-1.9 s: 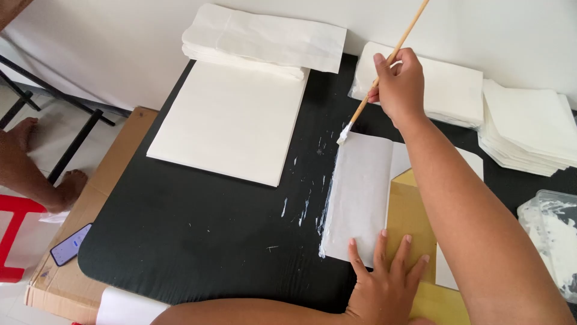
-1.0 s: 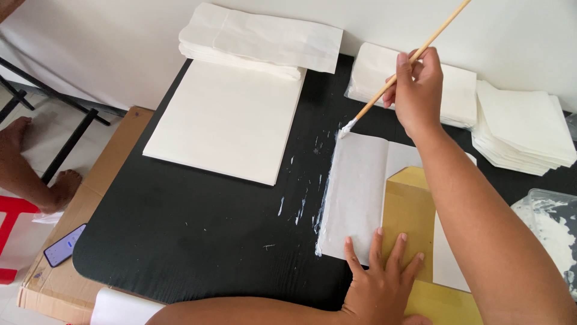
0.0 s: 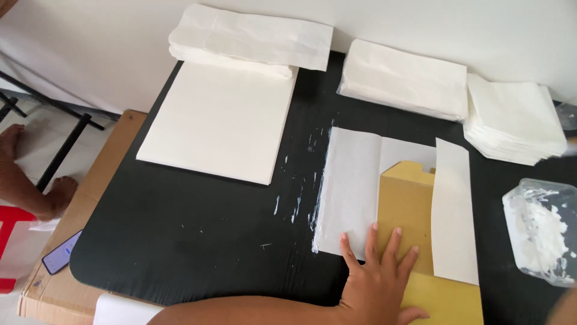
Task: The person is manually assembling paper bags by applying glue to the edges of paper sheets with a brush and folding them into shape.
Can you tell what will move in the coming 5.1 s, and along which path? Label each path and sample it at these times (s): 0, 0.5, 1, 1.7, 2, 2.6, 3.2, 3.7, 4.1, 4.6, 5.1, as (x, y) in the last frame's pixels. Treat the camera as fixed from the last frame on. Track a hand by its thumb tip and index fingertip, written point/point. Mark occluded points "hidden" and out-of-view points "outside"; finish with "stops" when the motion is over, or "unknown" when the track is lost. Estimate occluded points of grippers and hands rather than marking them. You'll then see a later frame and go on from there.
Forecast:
wooden glue brush: hidden hidden (530, 153) (407, 78) (412, 76) (415, 71) (416, 75) (504, 102) outside outside outside
left hand: (427, 319)/(417, 248) (427, 314)/(415, 248) (427, 316)/(417, 249) (427, 317)/(416, 246) (428, 319)/(414, 247) (427, 320)/(412, 248) (426, 315)/(419, 245) (425, 315)/(416, 247) (419, 309)/(415, 246) stops

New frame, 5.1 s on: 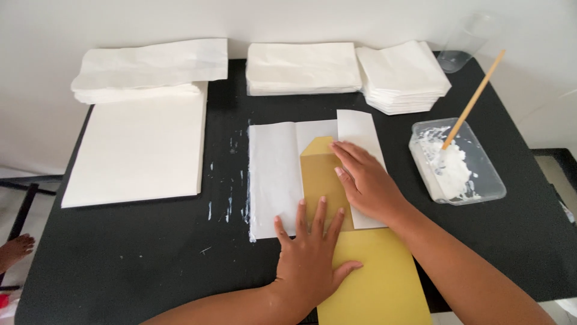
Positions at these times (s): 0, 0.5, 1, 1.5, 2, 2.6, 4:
white paper sheet for a bag: (314, 176) (315, 175) (315, 178) (319, 181) (323, 181) (329, 177) (350, 177)
left hand: (361, 264)/(342, 209) (360, 265)/(340, 214) (347, 281)/(308, 240) (351, 279)/(309, 241) (348, 265)/(308, 228) (340, 251)/(294, 217) (349, 290)/(358, 234)
right hand: (338, 170)/(331, 146) (333, 173)/(327, 148) (333, 175)/(329, 148) (335, 175)/(329, 149) (340, 171)/(331, 150) (346, 177)/(341, 145) (376, 164)/(363, 152)

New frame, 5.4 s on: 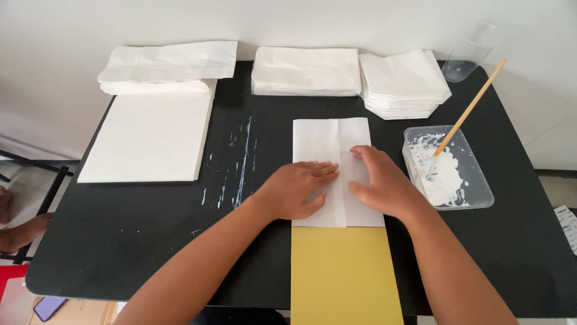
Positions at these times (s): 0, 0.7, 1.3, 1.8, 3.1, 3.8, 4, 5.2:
left hand: (325, 195)/(337, 175) (329, 134)/(337, 118) (327, 217)/(338, 194) (345, 256)/(346, 222) (327, 174)/(343, 149) (349, 269)/(354, 235) (346, 252)/(342, 203) (341, 150)/(339, 128)
right hand: (351, 188)/(355, 154) (342, 200)/(353, 154) (337, 197)/(353, 157) (343, 187)/(352, 156) (345, 198)/(354, 154) (351, 171)/(353, 160) (353, 169)/(353, 160) (359, 182)/(354, 159)

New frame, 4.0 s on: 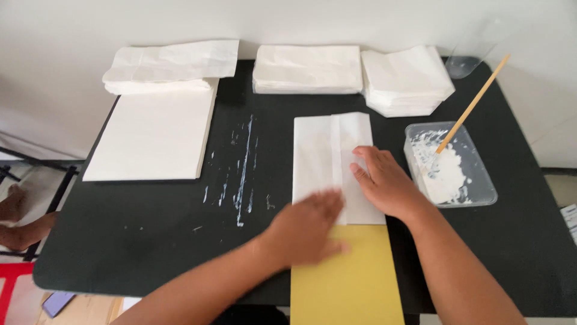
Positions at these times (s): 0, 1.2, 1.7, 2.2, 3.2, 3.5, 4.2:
white paper sheet for a bag: (336, 168) (336, 169) (335, 168) (335, 168) (324, 179) stops
yellow cardboard template: (350, 239) (350, 239) (350, 239) (336, 236) (328, 248) stops
left hand: (347, 248)/(343, 199) (342, 147)/(340, 125) (356, 300)/(353, 276) (304, 179)/(304, 159) (296, 173)/(289, 148) (301, 172)/(294, 148) (301, 164)/(298, 144)
right hand: (353, 166)/(354, 157) (360, 178)/(355, 156) (367, 172)/(356, 158) (353, 171)/(366, 144) (343, 166)/(349, 143) (342, 164)/(348, 145) (342, 158)/(345, 150)

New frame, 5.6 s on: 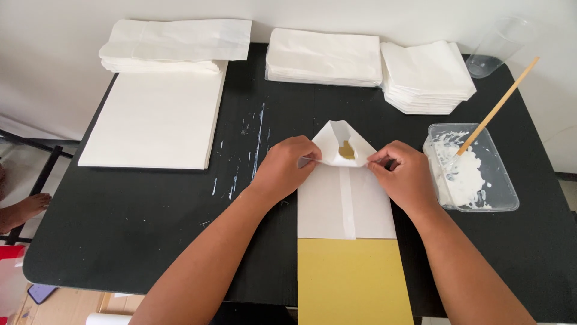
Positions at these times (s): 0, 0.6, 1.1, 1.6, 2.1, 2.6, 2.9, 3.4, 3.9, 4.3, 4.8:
left hand: (313, 163)/(318, 159) (327, 190)/(334, 172) (355, 187)/(347, 177) (339, 193)/(338, 187) (344, 195)/(342, 185) (342, 194)/(343, 190) (343, 190)/(349, 171) (343, 194)/(343, 185) (338, 184)/(340, 169) (348, 195)/(340, 160) (362, 233)/(339, 182)
right hand: (372, 165)/(370, 161) (364, 184)/(353, 171) (361, 182)/(355, 169) (359, 178)/(360, 165) (362, 184)/(359, 167) (353, 179)/(355, 154) (353, 178)/(347, 158) (347, 188)/(347, 159) (353, 185)/(346, 161) (355, 185)/(345, 161) (362, 181)/(344, 161)

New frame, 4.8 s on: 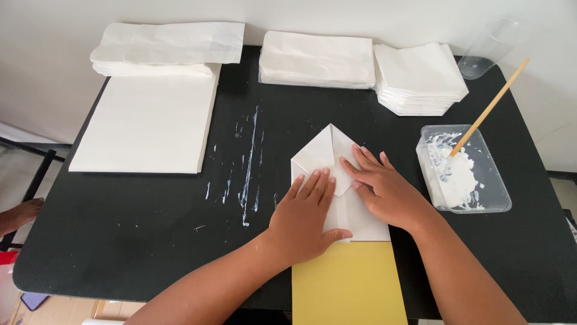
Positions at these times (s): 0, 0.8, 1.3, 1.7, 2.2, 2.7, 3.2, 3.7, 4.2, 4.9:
left hand: (355, 235)/(333, 184) (344, 223)/(340, 195) (333, 215)/(336, 184) (342, 239)/(340, 201) (334, 207)/(330, 174) (363, 174)/(352, 135) (351, 206)/(346, 165) (353, 210)/(346, 164) (353, 233)/(346, 187) (348, 234)/(351, 186)
right hand: (355, 183)/(337, 163) (354, 182)/(339, 163) (350, 176)/(337, 161) (343, 183)/(338, 162) (336, 191)/(352, 156) (341, 190)/(353, 158) (344, 186)/(351, 160) (355, 169)/(349, 156) (313, 177)/(299, 162) (325, 125)/(328, 106)

